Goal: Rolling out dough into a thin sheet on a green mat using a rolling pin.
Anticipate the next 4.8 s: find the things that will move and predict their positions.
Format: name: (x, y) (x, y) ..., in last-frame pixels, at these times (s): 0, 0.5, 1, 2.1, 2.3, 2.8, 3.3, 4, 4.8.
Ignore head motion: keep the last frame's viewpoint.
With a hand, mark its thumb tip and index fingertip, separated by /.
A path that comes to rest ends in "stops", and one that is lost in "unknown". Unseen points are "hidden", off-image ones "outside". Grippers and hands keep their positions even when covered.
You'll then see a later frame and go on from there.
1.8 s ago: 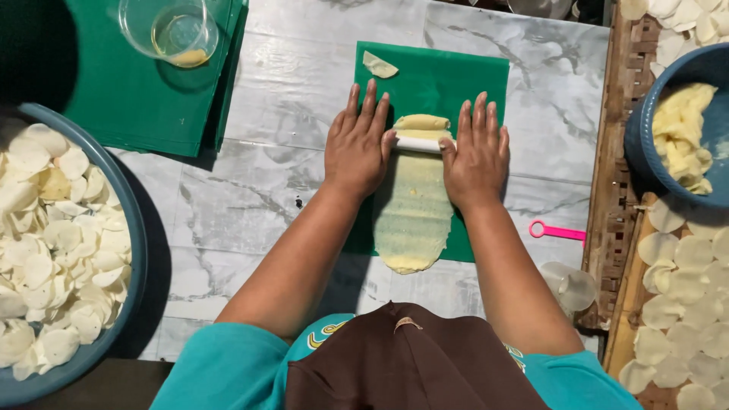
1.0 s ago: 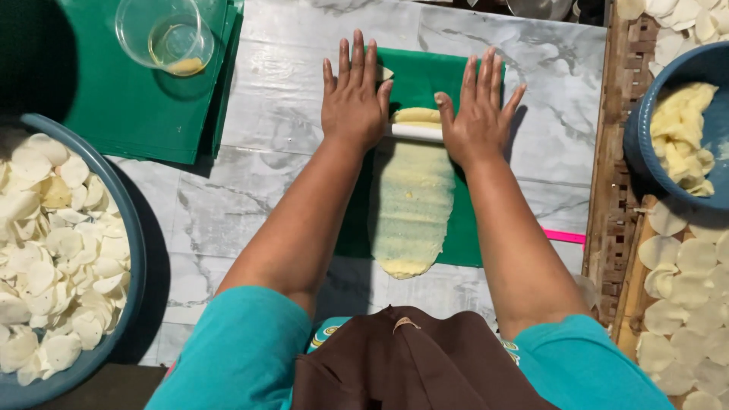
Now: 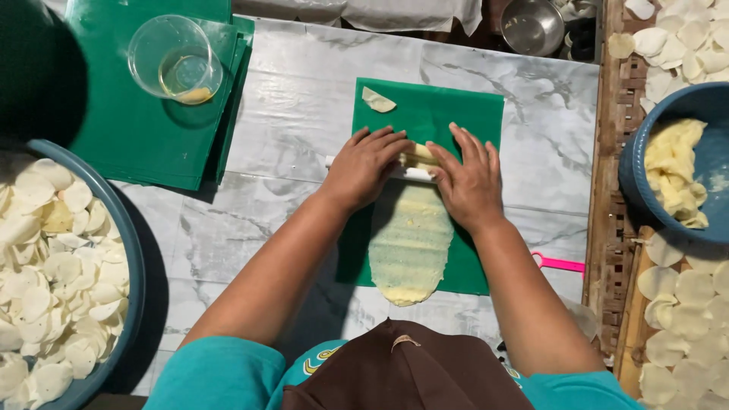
white rolling pin: (408, 172) (412, 170) (417, 167) (416, 170) (412, 187) (418, 153) (412, 187) (408, 220) (407, 265)
left hand: (400, 168)/(410, 144) (390, 170)/(397, 155) (396, 161)/(393, 126) (390, 162)/(380, 123) (382, 200)/(377, 160) (384, 75)/(358, 41) (370, 178)/(357, 140) (370, 203)/(365, 163) (373, 258)/(363, 221)
right hand: (429, 170)/(427, 146) (454, 190)/(449, 158) (436, 180)/(460, 146) (439, 180)/(466, 147) (433, 218)/(463, 181) (485, 93)/(515, 68) (450, 184)/(476, 151) (448, 205)/(466, 173) (442, 262)/(451, 228)

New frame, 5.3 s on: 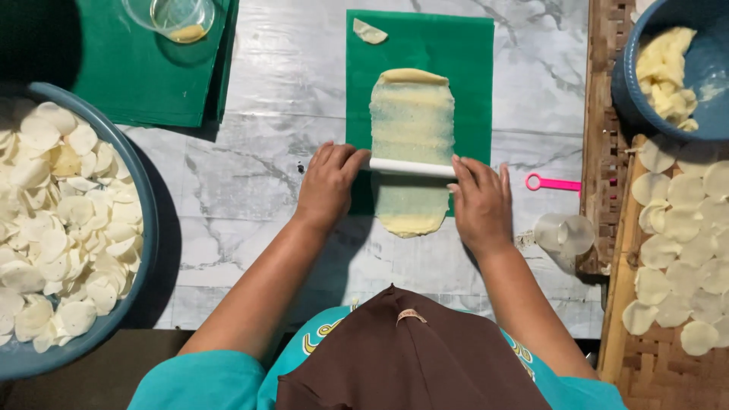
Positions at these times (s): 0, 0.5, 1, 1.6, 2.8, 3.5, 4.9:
white rolling pin: (410, 167) (403, 92) (402, 50) (402, 46) (411, 39) (407, 5) (401, 33)
left hand: (356, 163)/(370, 150) (360, 47)/(342, 7) (364, 20)/outside (374, 8)/outside (363, 40)/(369, 18) outside outside
right hand: (446, 187)/(453, 158) (438, 54)/(457, 16) (434, 28)/outside (426, 16)/outside (446, 29)/outside outside (437, 16)/outside

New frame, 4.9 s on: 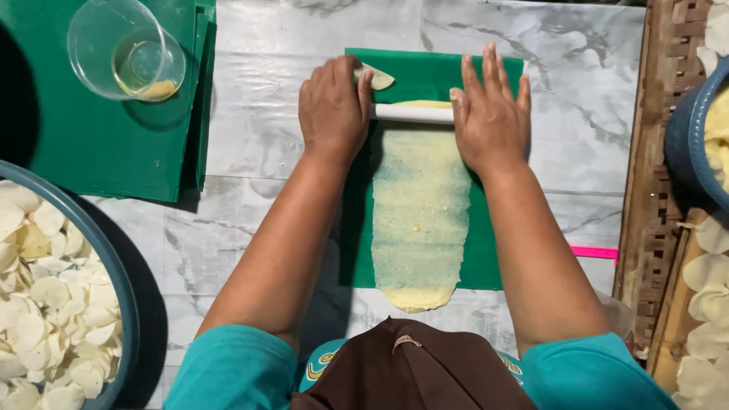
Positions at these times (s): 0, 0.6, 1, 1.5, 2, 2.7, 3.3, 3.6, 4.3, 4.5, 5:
white rolling pin: (415, 114) (413, 110) (418, 101) (410, 85) (417, 89) (419, 55) (410, 154) (408, 121) (406, 53) (401, 53) (409, 128)
left hand: (368, 71)/(354, 63) (364, 81)/(349, 35) (381, 118)/(375, 93) (370, 67)/(355, 28) (370, 72)/(347, 29) (388, 45)/(366, 25) (371, 151)/(370, 133) (373, 104)/(353, 59) outside (362, 56)/(352, 33) (352, 123)/(362, 105)
right hand: (456, 92)/(466, 56) (449, 90)/(480, 46) (479, 49)/(491, 55) (462, 70)/(478, 35) (466, 70)/(491, 29) unknown

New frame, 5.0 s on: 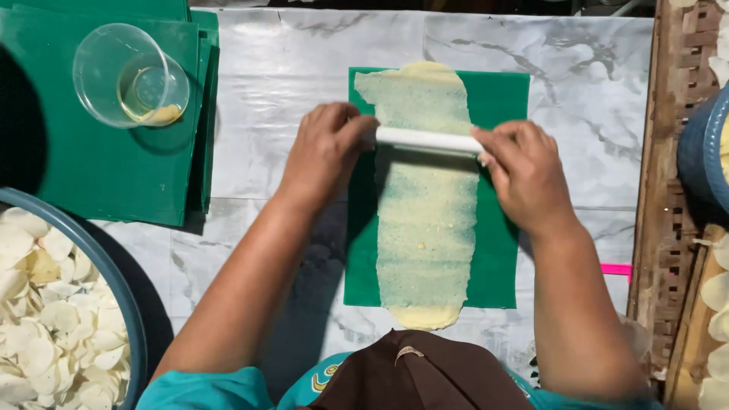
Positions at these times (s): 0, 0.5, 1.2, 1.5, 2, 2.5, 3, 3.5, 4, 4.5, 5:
white rolling pin: (421, 141) (411, 103) (413, 40) (415, 41) (421, 184) (427, 241) (423, 254) (421, 308) (426, 359) outside (373, 319)
left hand: (365, 138)/(375, 121) (373, 70)/(351, 26) (368, 3)/outside outside (372, 120)/(355, 80) (383, 179)/(369, 136) (380, 165)/(353, 127) (379, 236)/(360, 200) (392, 283)/(379, 245) (374, 333)/(379, 318) (346, 287)/(338, 262)
right hand: (482, 154)/(476, 132) (440, 75)/(468, 28) (443, 19)/outside (478, 63)/(472, 44) (481, 178)/(472, 153) (460, 193)/(482, 154) (464, 167)/(489, 129) (469, 240)/(488, 205) (458, 284)/(467, 248) (481, 355)/(498, 322) (697, 281)/(710, 278)

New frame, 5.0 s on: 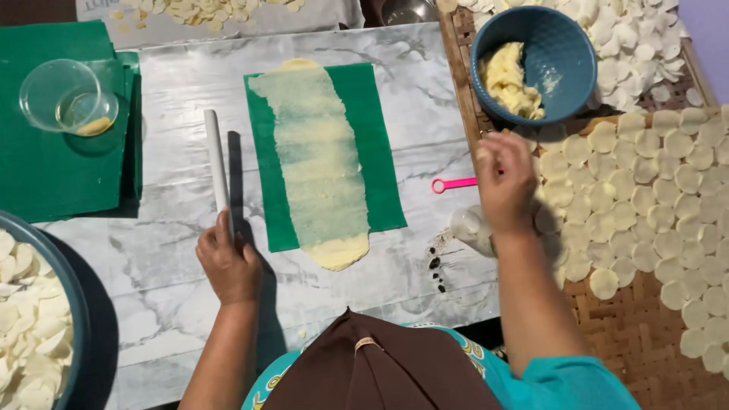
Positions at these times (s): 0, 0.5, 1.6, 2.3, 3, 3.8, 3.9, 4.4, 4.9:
white rolling pin: (220, 182) (215, 185) (189, 184) stops
small strip of yellow dough: hidden hidden hidden hidden hidden (570, 80) (559, 90) (543, 102) (451, 120)
left hand: (243, 240)/(226, 210) (235, 249)/(227, 214) (255, 212)/(237, 194) (500, 97)/(467, 70) (495, 92)/(467, 64) (501, 102)/(479, 83) (496, 113)/(479, 89) (502, 112)/(477, 80) (455, 136)/(455, 110)
right hand: (484, 152)/(486, 145) (504, 91)/(521, 78) (543, 75)/(546, 80) (543, 89)/(540, 97) (535, 112)/(544, 87) (595, 72)/(587, 65) (573, 77)/(564, 78) (537, 85)/(535, 85) (466, 112)/(463, 93)

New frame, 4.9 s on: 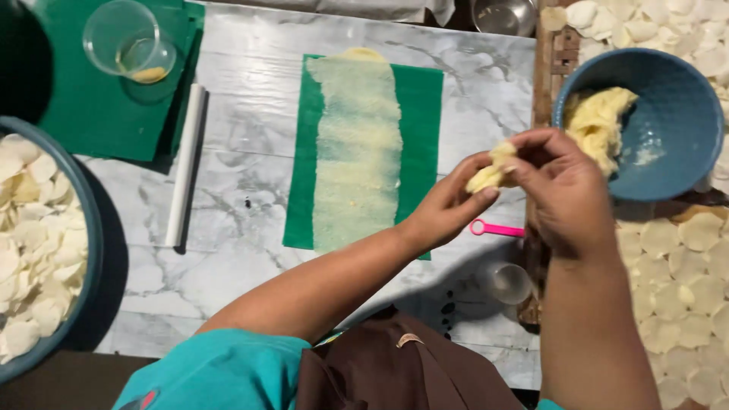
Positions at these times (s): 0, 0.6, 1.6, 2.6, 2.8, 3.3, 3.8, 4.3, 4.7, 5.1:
white rolling pin: (186, 165) (186, 165) (209, 183) (303, 155) (302, 149) (295, 165) (293, 166) (293, 179) (298, 160) (296, 170)
small strip of yellow dough: (491, 171) (319, 141) (307, 142) stops
left hand: (491, 190)/(500, 159) (331, 178)/(317, 155) (212, 219)/(202, 198) (287, 142)/(277, 113) (287, 130)/(273, 99) (280, 156)/(277, 130) (277, 169)/(271, 137) (287, 180)/(293, 170) (290, 138)/(278, 110) (288, 156)/(281, 127)
right hand: (511, 168)/(514, 144) (322, 131)/(319, 112) (311, 171)/(300, 135) (325, 157)/(345, 124) (328, 144)/(335, 112) (326, 171)/(337, 136) (330, 184)/(346, 149) (352, 196)/(338, 173) (336, 147)/(350, 118) (333, 170)/(350, 142)

